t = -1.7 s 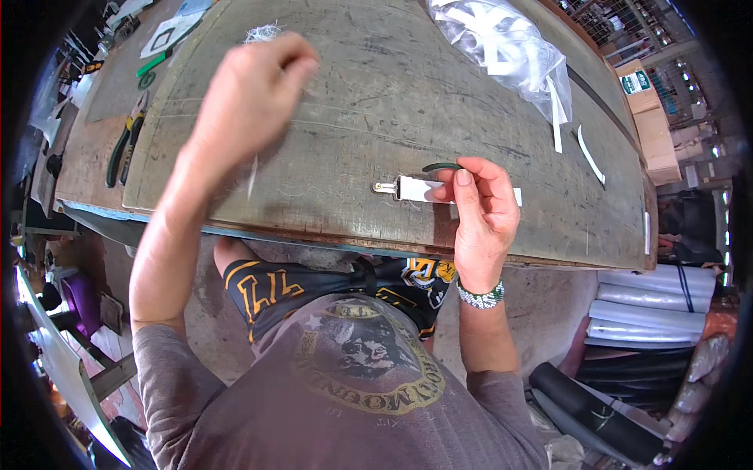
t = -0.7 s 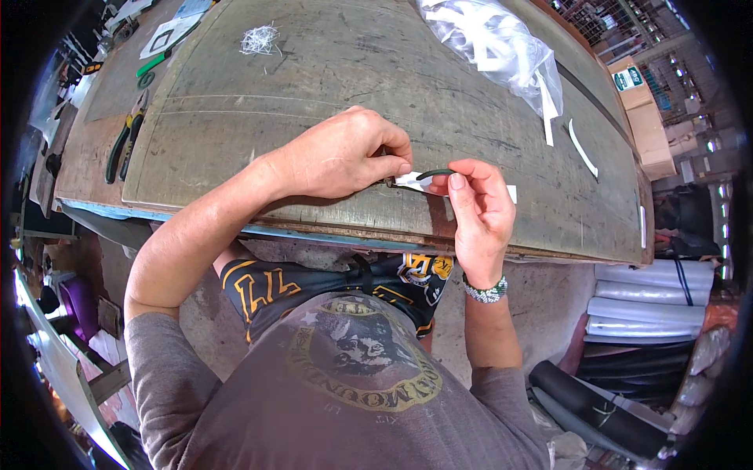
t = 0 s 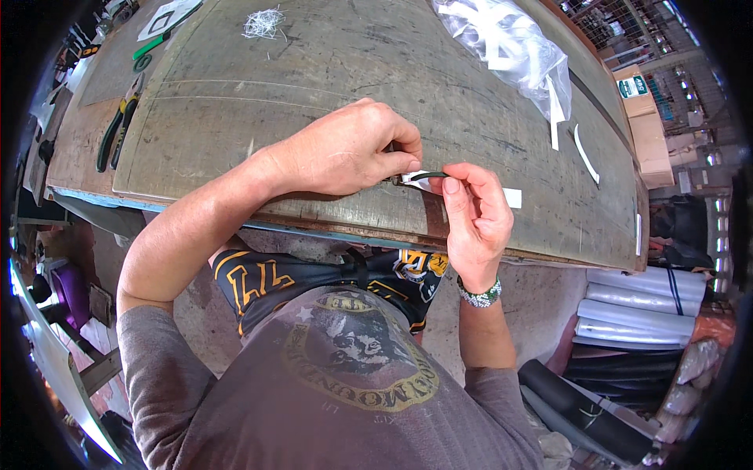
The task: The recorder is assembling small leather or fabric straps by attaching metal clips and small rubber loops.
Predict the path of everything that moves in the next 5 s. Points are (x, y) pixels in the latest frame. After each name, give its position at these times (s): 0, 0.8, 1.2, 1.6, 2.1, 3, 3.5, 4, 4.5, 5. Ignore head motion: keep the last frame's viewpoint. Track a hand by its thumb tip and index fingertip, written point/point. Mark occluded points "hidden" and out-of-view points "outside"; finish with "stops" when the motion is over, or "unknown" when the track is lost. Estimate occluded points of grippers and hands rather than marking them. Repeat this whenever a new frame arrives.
dark green thread snips: (435, 175) (456, 168) (452, 161) (446, 163) (432, 164) (531, 163) (595, 240) stops
white strap with metal clip: (440, 188) (445, 185) (445, 185) (449, 188) (447, 186) (454, 188) (627, 154) (598, 163) stops
white strap with metal clip: (553, 115) (553, 115) (553, 115) (553, 115) (553, 115) (553, 115) (553, 115) (553, 115) (553, 115) (522, 113)
left hand: (411, 166)/(408, 157) (308, 32)/(311, 16) (392, 162)/(400, 153) (401, 162)/(400, 155) (401, 161)/(401, 154) (399, 196)/(413, 170) (626, 147)/(615, 138) (535, 135)/(551, 149) (559, 146)/(561, 152) (544, 140)/(551, 141)
right hand: (450, 184)/(446, 171) (473, 177)/(472, 162) (471, 169)/(466, 154) (464, 169)/(459, 155) (447, 168)/(441, 159) (540, 178)/(542, 164) (596, 250)/(598, 246) stops

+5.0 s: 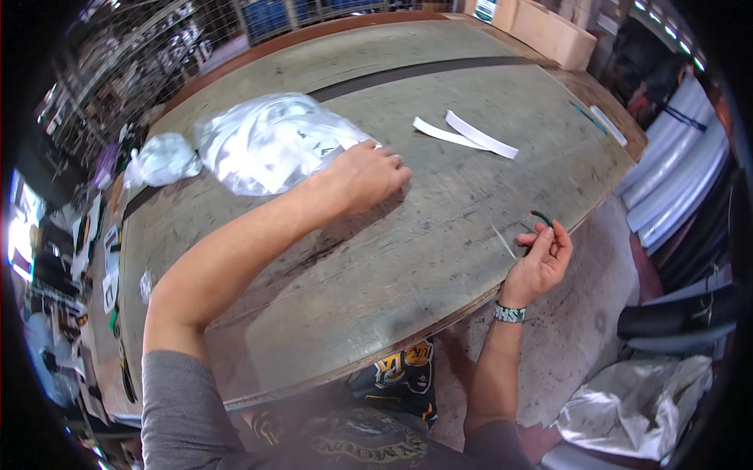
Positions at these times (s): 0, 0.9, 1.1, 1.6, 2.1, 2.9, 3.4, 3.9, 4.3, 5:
dark green thread snips: (542, 217) (549, 200) (545, 192) (306, 276) (235, 331) (231, 331) (231, 332) (233, 330) (233, 315) (242, 326)
white strap with metal clip: (310, 213) (218, 322) (225, 326) (256, 344) (253, 344) (245, 346) (243, 347) (243, 347) (245, 347) (250, 345)
left hand: (386, 186)/(394, 178) (213, 274)/(216, 260) (212, 281)/(207, 263) (224, 355)/(216, 336) (224, 341)/(228, 332) (219, 332)/(221, 330) (219, 332)/(221, 330) (220, 330)/(222, 329) (153, 293)/(149, 279) (221, 348)/(219, 342)
right hand: (548, 230)/(552, 221) (557, 209)/(560, 202) (556, 201)/(559, 194) (318, 280)/(312, 262) (238, 331)/(237, 321) (235, 332)/(233, 321) (234, 332)/(234, 323) (235, 329)/(236, 321) (239, 319)/(237, 305) (248, 327)/(246, 313)

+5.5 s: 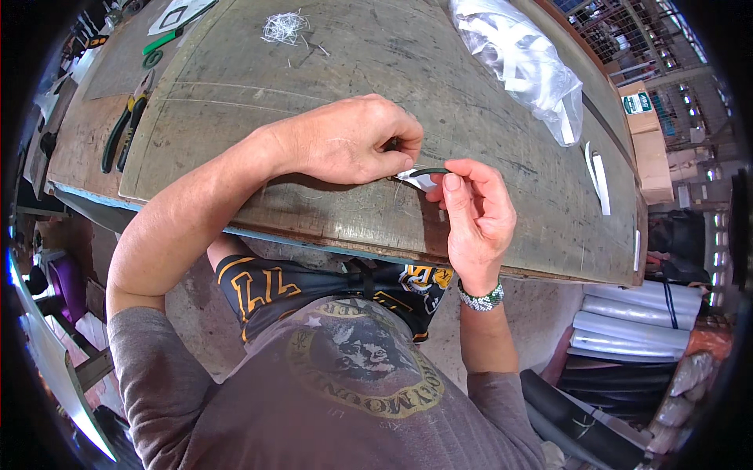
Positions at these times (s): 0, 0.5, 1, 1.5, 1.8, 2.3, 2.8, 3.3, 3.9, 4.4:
dark green thread snips: (434, 172) (430, 171) (426, 171) (465, 165) (475, 165) (481, 168) (437, 157) (415, 157) stops
white strap with metal clip: (427, 182) (424, 182) (421, 183) (434, 184) (439, 189) (426, 172) (416, 175) stops
left hand: (404, 166)/(396, 157) (407, 166)/(398, 157) (407, 164)/(398, 156) (293, 23)/(292, 4) (395, 190)/(401, 161) (366, 184)/(387, 173) (386, 158)/(384, 147) (387, 148)/(382, 143) stops

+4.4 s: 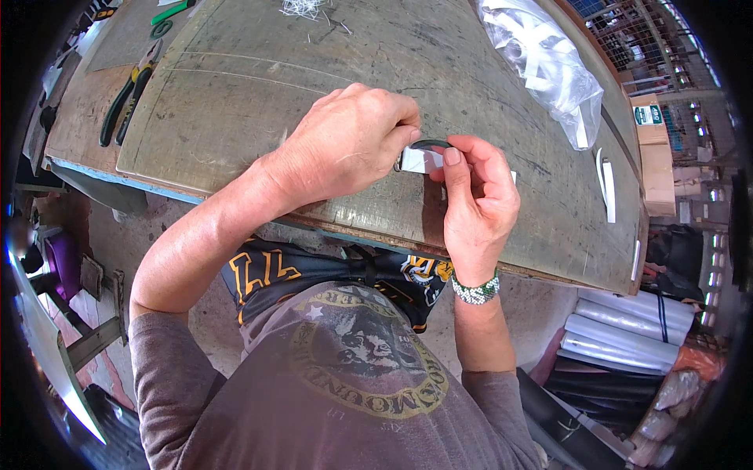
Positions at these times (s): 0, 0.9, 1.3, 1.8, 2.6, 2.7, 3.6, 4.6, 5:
dark green thread snips: (433, 145) (480, 138) (467, 140) (469, 147) (443, 161) (442, 164) (460, 158) (605, 250) (605, 249)
white strap with metal clip: (433, 163) (455, 169) (452, 174) (454, 176) (435, 171) (435, 173) (442, 175) (598, 182) (610, 202)
left hand: (411, 131)/(403, 127) (410, 175)/(411, 154) (409, 158)/(408, 148) (410, 166)/(412, 158) (409, 155)/(404, 149) (411, 155)/(406, 149) (364, 60)/(363, 52) (602, 176)/(604, 165) (556, 120)/(557, 111)
right hand: (453, 153)/(451, 142) (498, 151)/(496, 140) (485, 153)/(485, 141) (489, 160)/(488, 146) (456, 171)/(456, 158) (456, 172)/(455, 160) (477, 173)/(480, 157) (605, 262)/(606, 258) (605, 260)/(606, 256)

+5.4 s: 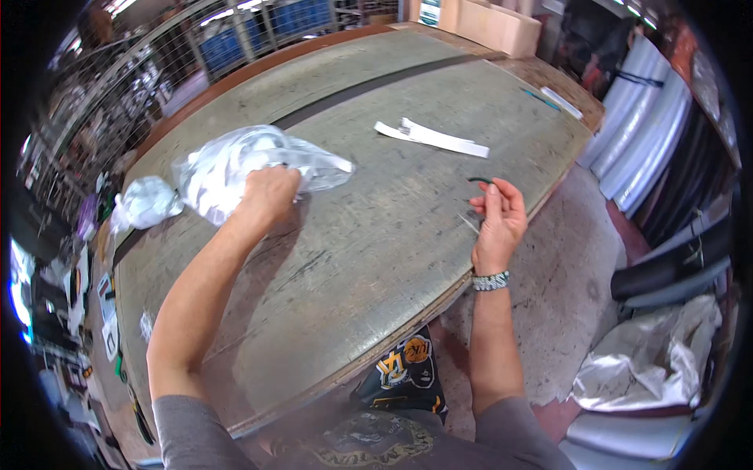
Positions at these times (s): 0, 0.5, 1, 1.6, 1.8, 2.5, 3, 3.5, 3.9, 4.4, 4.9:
dark green thread snips: (481, 181) (489, 175) (495, 165) (499, 169) (488, 166) (249, 360) (256, 367) (258, 369) (257, 356) (252, 356) (248, 357)
white strap with metal clip: hidden (293, 212) (167, 397) (236, 350) (224, 357) (252, 369) (246, 364) (244, 370) stops
left hand: (283, 197)/(288, 183) (274, 214)/(266, 217) (132, 372)/(136, 350) (214, 331)/(200, 324) (241, 398)/(224, 388) (247, 388)/(244, 379) (242, 381)/(240, 377) unknown
right hand: (493, 186)/(491, 180) (500, 181)/(499, 175) (505, 171)/(506, 165) (510, 174)/(511, 169) (497, 174)/(499, 167) (254, 355)/(248, 349) (259, 362)/(254, 355) (261, 363)/(257, 358) (263, 353)/(255, 345) unknown

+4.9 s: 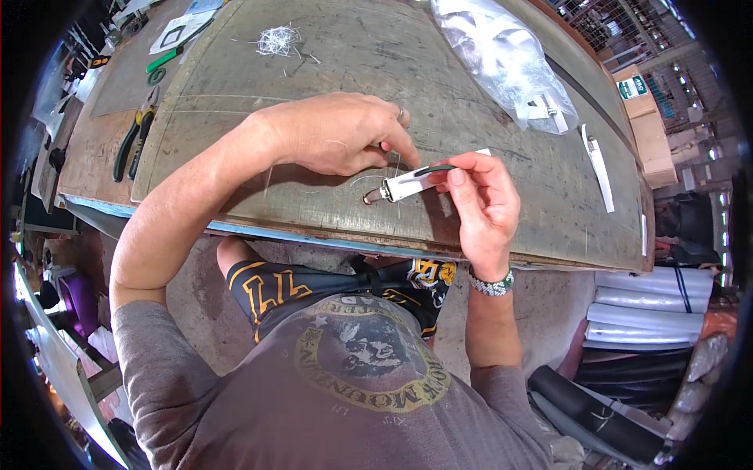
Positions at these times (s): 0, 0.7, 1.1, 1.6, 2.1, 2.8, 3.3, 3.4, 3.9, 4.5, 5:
dark green thread snips: (437, 169) (418, 173) (415, 174) (438, 162) (474, 150) (438, 160) (431, 166) (431, 166) (425, 165) stops
white strap with metal clip: (425, 177) (425, 177) (425, 177) (425, 177) (431, 177) (445, 191) (441, 191) (440, 190) stops
left hand: (384, 166)/(409, 161) (392, 169)/(391, 161) unknown
right hand: (455, 175)/(453, 159) (435, 176)/(431, 167) (431, 174)/(429, 169) (455, 170)/(450, 156) (491, 162)/(489, 148) (458, 166)/(453, 154) (449, 170)/(445, 161) (450, 171)/(446, 161) (442, 170)/(439, 160) stops

